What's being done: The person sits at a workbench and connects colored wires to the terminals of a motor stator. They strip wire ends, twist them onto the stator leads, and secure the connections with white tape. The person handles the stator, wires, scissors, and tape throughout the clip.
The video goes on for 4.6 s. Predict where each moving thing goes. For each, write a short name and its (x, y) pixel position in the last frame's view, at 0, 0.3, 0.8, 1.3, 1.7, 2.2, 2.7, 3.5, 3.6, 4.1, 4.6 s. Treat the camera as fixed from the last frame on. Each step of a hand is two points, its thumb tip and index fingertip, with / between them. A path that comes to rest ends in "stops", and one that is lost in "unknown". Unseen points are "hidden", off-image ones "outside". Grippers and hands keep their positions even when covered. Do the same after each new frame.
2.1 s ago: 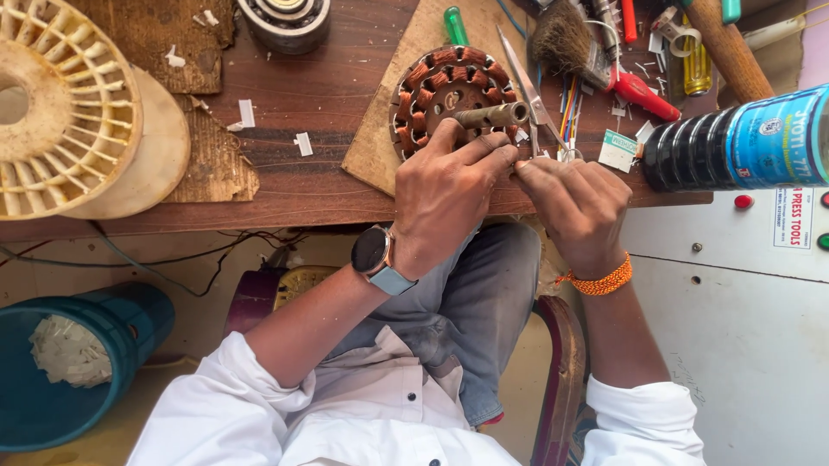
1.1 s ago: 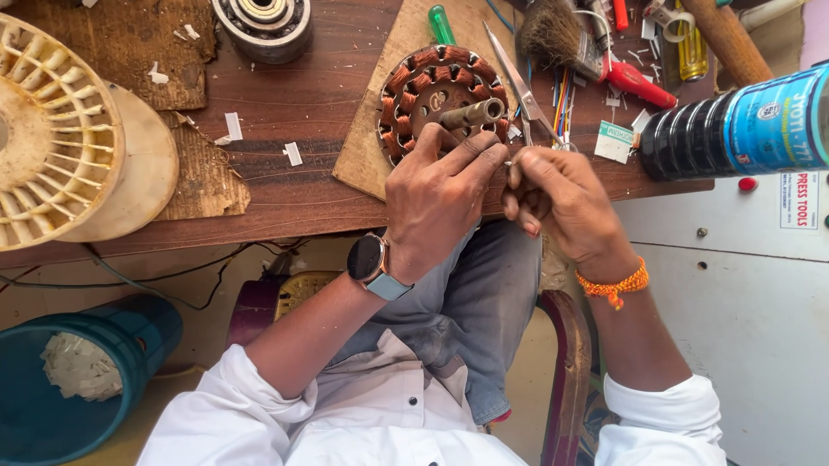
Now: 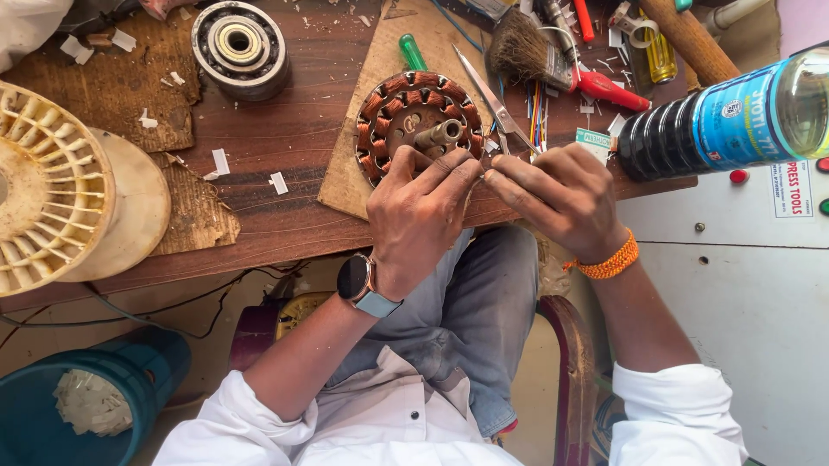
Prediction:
right hand: (503, 190)/(497, 175) (495, 178)/(491, 160) (490, 182)/(498, 168) (517, 170)/(526, 158) (498, 164)/(498, 177) (504, 184)/(505, 169) (529, 150)/(526, 147) (519, 151)/(507, 147) (516, 153)/(525, 130) (495, 162)/(490, 171) (509, 167)/(506, 155)

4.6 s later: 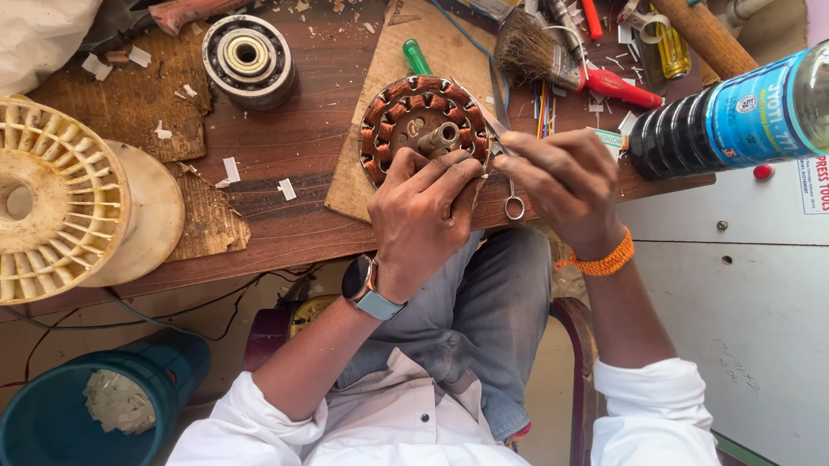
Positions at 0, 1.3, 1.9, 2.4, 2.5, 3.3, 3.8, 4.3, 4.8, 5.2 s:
copper-wound motor stator: (424, 136) (413, 145) (472, 202) stops
steel scissors: (500, 132) (500, 132) (500, 132) (497, 176) (500, 177) (522, 150) stops
bunch of red, yellow and blue wires: hidden hidden hidden hidden hidden (586, 237) (576, 231) (607, 305) (584, 293) (565, 295)
bunch of red, yellow and blue wires: hidden hidden hidden hidden hidden (546, 173) (552, 167) (557, 161) (563, 155) (563, 155)
left hand: (476, 180)/(479, 164) (469, 187)/(466, 167) (540, 270)/(571, 250) (532, 233)/(570, 185) (538, 243)/(577, 185) (533, 233)/(540, 217) (601, 179)/(618, 162) (650, 211)/(659, 189) (591, 293)/(598, 285) (573, 316)/(581, 316)
right hand: (510, 168)/(506, 156) (688, 216)/(665, 225) (603, 241)/(605, 236) (562, 252)/(569, 236) (572, 246)/(580, 228) (577, 281)/(589, 257) (551, 273)/(558, 250) (599, 363)/(604, 339) (570, 338)/(570, 317) (580, 338)/(570, 312)

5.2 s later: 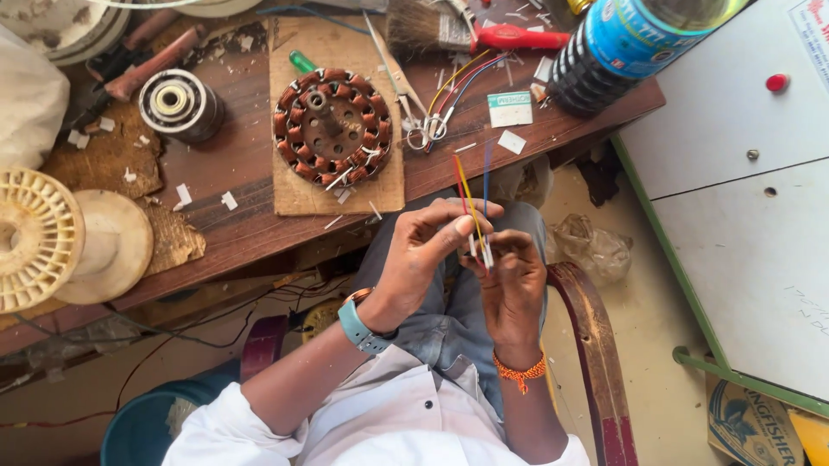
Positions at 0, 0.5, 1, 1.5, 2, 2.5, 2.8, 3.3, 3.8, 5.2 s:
copper-wound motor stator: (332, 128) (332, 128) (332, 128) (332, 128) (332, 128) (332, 128) (332, 128) (332, 128) (313, 101) (313, 102)
bunch of red, yellow and blue wires: (475, 211) (475, 232) (493, 254) (468, 260) (449, 265) (442, 254) (368, 203) (387, 199) (387, 137) (393, 133)
left hand: (471, 224)/(489, 226) (461, 240)/(476, 235) (468, 269)/(473, 250) (435, 256)/(442, 245) (421, 272)/(425, 259) (410, 267)/(425, 246) (357, 211)/(355, 199) (374, 205)/(385, 184) (373, 135)/(364, 119) (379, 145)/(380, 128)
right hand: (508, 255)/(501, 234) (467, 264)/(496, 224) (510, 278)/(520, 256) (519, 262)/(534, 240) (468, 258)/(479, 250) (455, 254)/(452, 258) (479, 228)/(473, 227) (409, 146)/(391, 121) (406, 140)/(406, 126) (400, 129)/(412, 122)

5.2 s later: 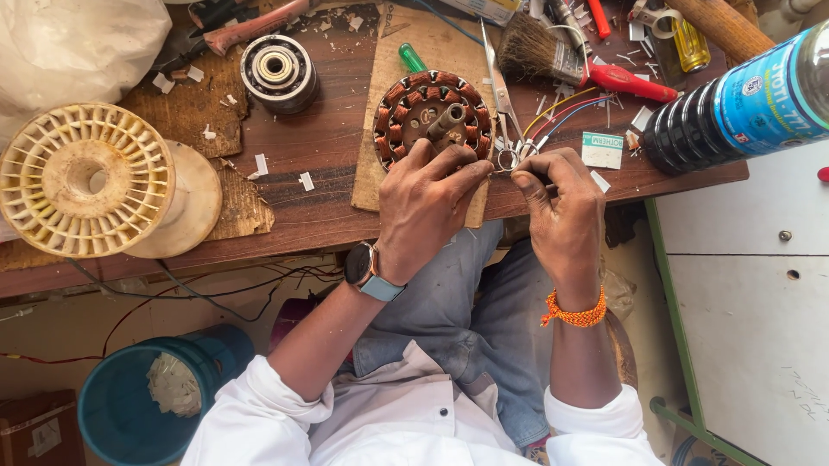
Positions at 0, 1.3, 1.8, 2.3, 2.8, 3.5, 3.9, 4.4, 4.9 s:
copper-wound motor stator: (433, 127) (418, 123) (418, 120) (414, 113) (407, 111) (412, 119) stops
bunch of red, yellow and blue wires: (500, 172) hidden hidden hidden (464, 153) hidden hidden hidden hidden
left hand: (481, 181)/(488, 165) (463, 179)/(467, 163) (464, 176)/(467, 158) (458, 168)/(463, 150) (452, 165)/(454, 149) (452, 173)/(457, 157) (448, 174)/(454, 154) (447, 177)/(452, 159) (448, 181)/(455, 162)
right hand: (511, 171)/(522, 166) (484, 183)/(492, 174) (484, 157)/(494, 152) (473, 144)/(483, 140) (470, 145)/(479, 141) (465, 155)/(472, 146) (460, 158)/(467, 148) (465, 171)/(475, 164) (467, 161)/(478, 156)

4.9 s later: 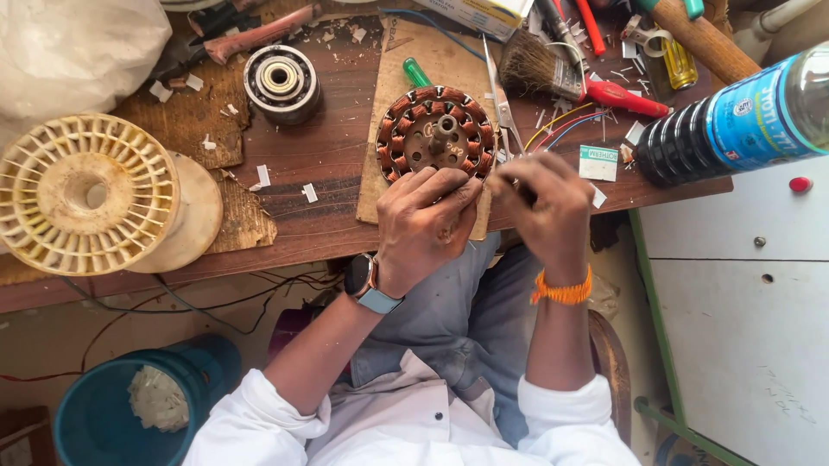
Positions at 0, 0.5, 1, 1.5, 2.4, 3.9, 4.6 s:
right hand: (488, 179)/(497, 174) (524, 187)/(506, 179) (497, 192)/(489, 170) (496, 197)/(484, 186) (483, 189)/(484, 175) (484, 186)/(484, 196) (486, 195)/(484, 191)

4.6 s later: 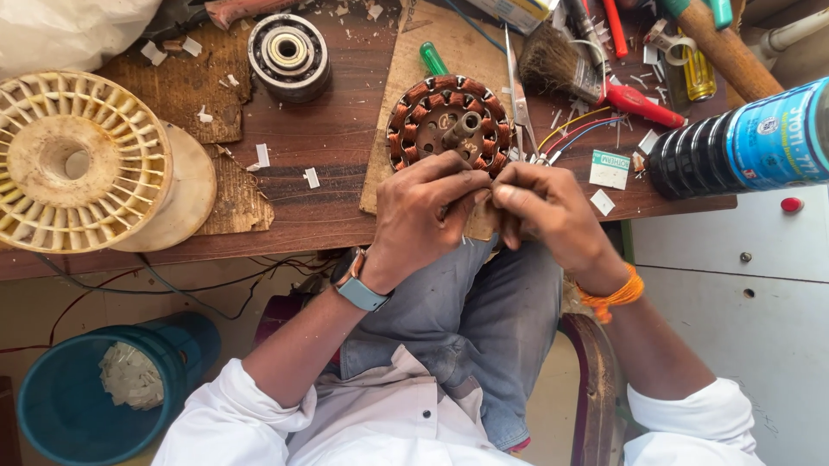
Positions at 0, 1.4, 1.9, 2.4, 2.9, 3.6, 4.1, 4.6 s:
steel scissors: (519, 106) (519, 106) (519, 106) (519, 106) (523, 119) (565, 146) (496, 256) (493, 233)
left hand: (481, 190)/(487, 177) (479, 190)/(483, 177) (478, 193)/(483, 177) (484, 202)/(487, 188) (485, 204)/(487, 190) (487, 206)/(489, 190) (487, 201)/(489, 192) (480, 203)/(484, 193)
right hand: (496, 196)/(493, 192) (493, 190)/(495, 181) (502, 196)/(493, 181) (540, 157)/(552, 160) (556, 157)/(569, 122) (611, 188)/(628, 156) (474, 320)/(496, 273) (473, 293)/(501, 257)

